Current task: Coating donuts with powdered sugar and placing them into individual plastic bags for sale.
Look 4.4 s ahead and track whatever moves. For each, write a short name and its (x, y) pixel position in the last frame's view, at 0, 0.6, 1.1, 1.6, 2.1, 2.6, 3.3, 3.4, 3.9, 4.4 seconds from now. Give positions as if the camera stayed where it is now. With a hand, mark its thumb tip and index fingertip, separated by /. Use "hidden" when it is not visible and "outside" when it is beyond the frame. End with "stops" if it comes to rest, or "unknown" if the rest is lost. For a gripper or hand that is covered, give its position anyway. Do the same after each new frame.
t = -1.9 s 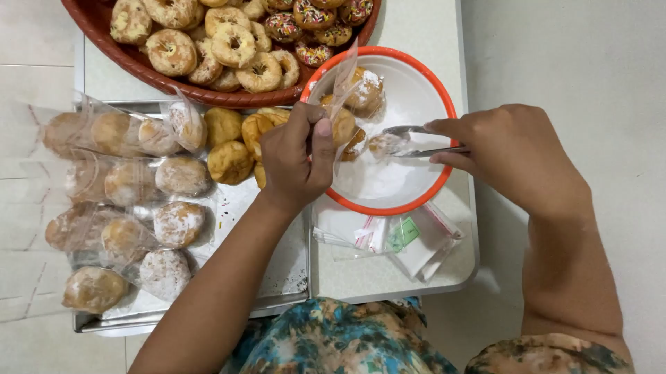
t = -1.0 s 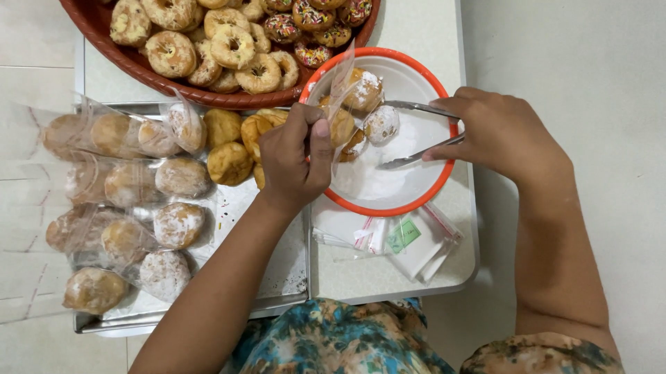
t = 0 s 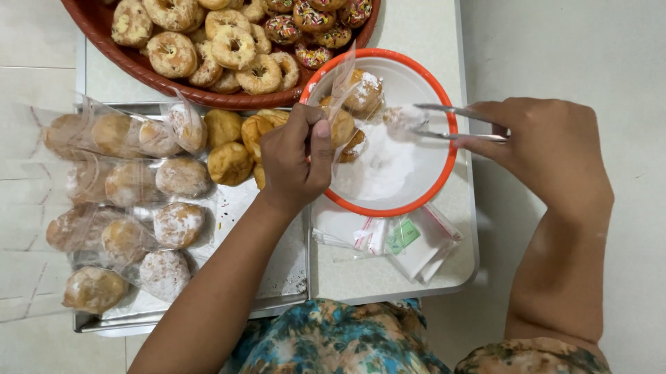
metal tongs: (460, 124) (444, 141) (429, 149) (445, 148) (456, 139) (435, 136) (423, 132) (428, 128) (434, 141) (480, 135)
powdered sugar donut: (406, 122) (399, 141) (400, 143) (399, 142) (407, 136) (389, 137) (380, 129) (381, 125) (382, 137) (423, 107)
clear plastic bag: (342, 98) (344, 97) (343, 98) (343, 99) (344, 97) (345, 98) (346, 99) (345, 98) (347, 92) (376, 109)
left hand: (320, 126)/(324, 131) (321, 125)/(325, 129) (321, 126)/(325, 131) (322, 125)/(325, 130) (321, 124)/(324, 131) (323, 125)/(326, 132) (322, 127)/(326, 133) (322, 126)/(326, 132) (325, 121)/(328, 124) (354, 123)/(352, 120)
right hand: (457, 141)/(471, 115) (441, 161)/(453, 136) (428, 172)/(447, 148) (439, 173)/(465, 150) (450, 165)/(486, 149) (431, 159)/(439, 123) (418, 153)/(430, 126) (424, 146)/(434, 124) (439, 157)/(448, 130) (491, 150)/(506, 129)

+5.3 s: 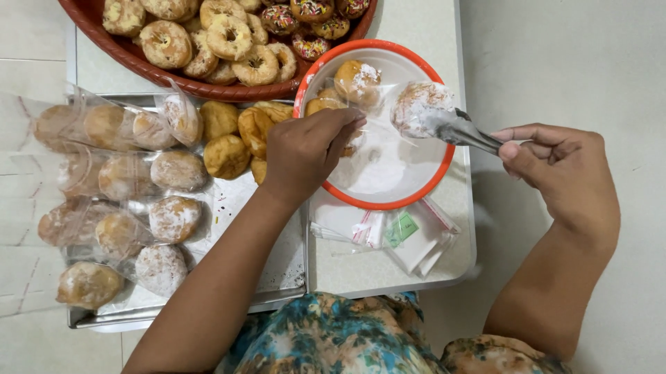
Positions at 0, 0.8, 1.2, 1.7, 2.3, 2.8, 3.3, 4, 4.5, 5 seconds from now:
metal tongs: (470, 134) (464, 139) (464, 143) (466, 151) (486, 160) (482, 160) (475, 160) (481, 158) (451, 129) (429, 138)
powdered sugar donut: (423, 110) (411, 120) (405, 122) (396, 134) (409, 154) (407, 157) (403, 159) (400, 160) (385, 121) (380, 111)
clear plastic bag: (373, 109) (380, 120) (383, 118) (383, 133) (389, 156) (387, 159) (384, 160) (372, 162) (365, 129) (366, 122)
left hand: (358, 122)/(353, 118) (362, 126)/(360, 125) (366, 129)/(362, 128) (378, 135)/(369, 118) (388, 152)/(393, 137) (388, 153)/(383, 151) (396, 158)/(384, 145) (386, 178)/(377, 149) (381, 145)/(362, 115) (381, 137)/(357, 113)
right hand: (502, 148)/(494, 136) (495, 150)/(485, 141) (487, 153)/(479, 141) (473, 165)/(475, 141) (485, 186)/(493, 146) (480, 185)/(490, 142) (473, 177)/(478, 146) (486, 187)/(490, 134) (451, 148)/(470, 118) (425, 169)/(441, 114)

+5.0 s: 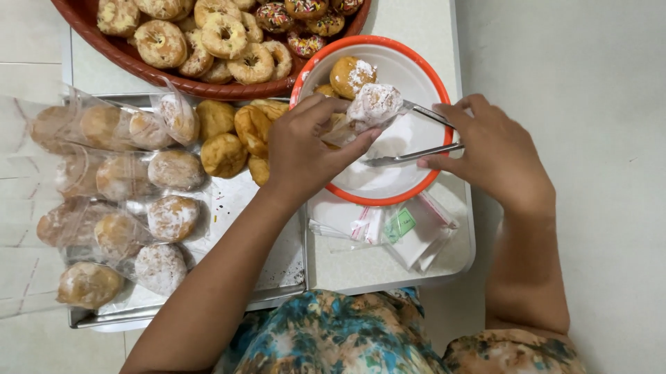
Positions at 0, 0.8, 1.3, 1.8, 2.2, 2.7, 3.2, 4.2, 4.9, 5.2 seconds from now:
powdered sugar donut: (375, 106) (367, 99) (378, 116) (381, 122) (377, 122) (378, 120) (382, 138) (373, 131) (377, 137) (376, 137)
clear plastic bag: (360, 117) (359, 109) (377, 119) (379, 124) (377, 124) (379, 123) (382, 131) (378, 124) (381, 129) (382, 129)
left hand: (376, 132)/(351, 108) (371, 128)/(345, 112) (372, 133)/(352, 108) (359, 113)/(356, 108) (356, 111)/(349, 117) (363, 120)/(358, 124) (360, 124)/(363, 122) (380, 149)/(353, 138) stops
right hand: (421, 164)/(436, 109) (394, 127)/(402, 105) (404, 115)/(414, 110) (405, 117)/(413, 116) (404, 117)/(408, 112) (402, 110)/(409, 111) (404, 112)/(409, 109) (433, 65)/(435, 56) (401, 106)/(393, 97) (426, 72)/(404, 72)

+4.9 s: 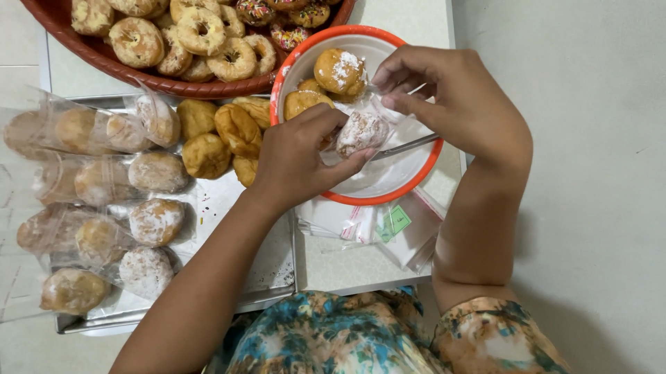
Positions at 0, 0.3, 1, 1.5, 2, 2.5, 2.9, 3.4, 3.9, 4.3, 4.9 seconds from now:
powdered sugar donut: (362, 133) (362, 133) (349, 111) (357, 113) (190, 108) (156, 179) (174, 196) (195, 202) (201, 202) stops
clear plastic bag: (366, 125) (367, 125) (355, 105) (359, 107) (186, 102) (141, 178) (158, 194) (178, 204) (187, 199) stops
left hand: (370, 149)/(342, 138) (370, 151)/(342, 136) (357, 130)/(334, 105) (364, 134)/(342, 109) (212, 138)/(188, 93) (168, 182)/(136, 191) (190, 197)/(148, 222) (195, 210)/(137, 209) (290, 225)/(287, 222) (284, 219)/(295, 228) (295, 224)/(306, 231)
right hand: (387, 100)/(378, 90) (404, 62)/(386, 63) (398, 49)/(411, 61) (385, 101)/(394, 96) (459, 115)/(488, 44) (463, 101)/(501, 35) (462, 100)/(490, 39) (446, 128)/(456, 98) (444, 125)/(448, 99) (443, 125)/(448, 99) (436, 124)/(441, 93)

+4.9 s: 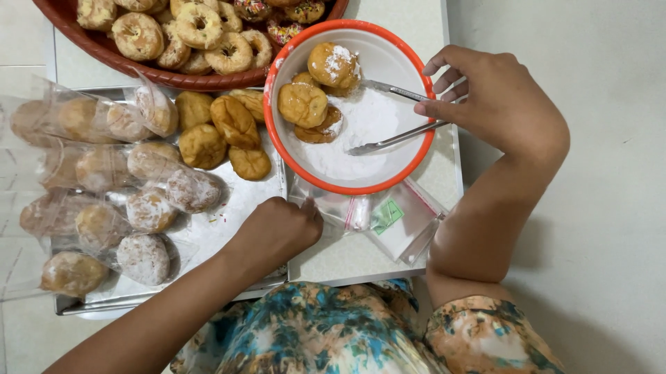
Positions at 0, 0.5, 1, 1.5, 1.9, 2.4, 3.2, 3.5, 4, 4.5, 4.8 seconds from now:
clear plastic bag: (328, 207) (333, 209) (333, 210) (330, 210) (329, 209) (327, 211) (367, 115) (370, 121) (372, 122) (373, 114) (373, 107)
left hand: (287, 215)/(298, 222) (282, 204)/(318, 193) (284, 211)/(290, 217) (297, 213)/(297, 212) (299, 209)/(290, 208) (279, 194)/(311, 182) (370, 126)/(352, 105) (354, 122)/(337, 139) (350, 121)/(342, 132) (356, 122)/(321, 134) (347, 117)/(318, 139)
right hand: (422, 114)/(427, 84) (422, 110)/(428, 83) (423, 111)/(430, 83) (421, 110)/(430, 80) (423, 112)/(430, 81) (422, 104)/(430, 85) (390, 95)/(378, 98) (382, 93)/(375, 93) (382, 77)/(374, 85) (382, 82)/(394, 78) (387, 75)/(398, 80)

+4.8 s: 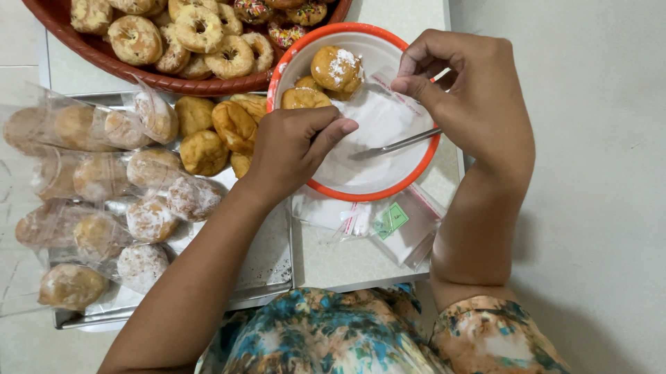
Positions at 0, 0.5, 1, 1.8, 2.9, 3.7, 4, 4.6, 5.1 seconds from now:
clear plastic bag: (379, 112) (378, 110) (374, 109) (373, 121) (366, 104) (331, 73) (337, 88) (353, 128) (369, 120)
left hand: (353, 124)/(322, 145) (343, 117)/(336, 137) (336, 110)/(338, 140) (352, 144)/(362, 163) (325, 111)/(311, 134) (306, 97)/(300, 130) (309, 104)/(313, 131) (341, 122)/(327, 149) (351, 142)/(329, 149)
right hand: (393, 81)/(406, 86) (389, 83)/(403, 81) (394, 83)/(403, 81) (384, 82)/(393, 85) (388, 71)/(408, 77) (422, 225)/(409, 237) (396, 207)/(391, 185) (445, 128)/(445, 125) (384, 89)/(389, 85)

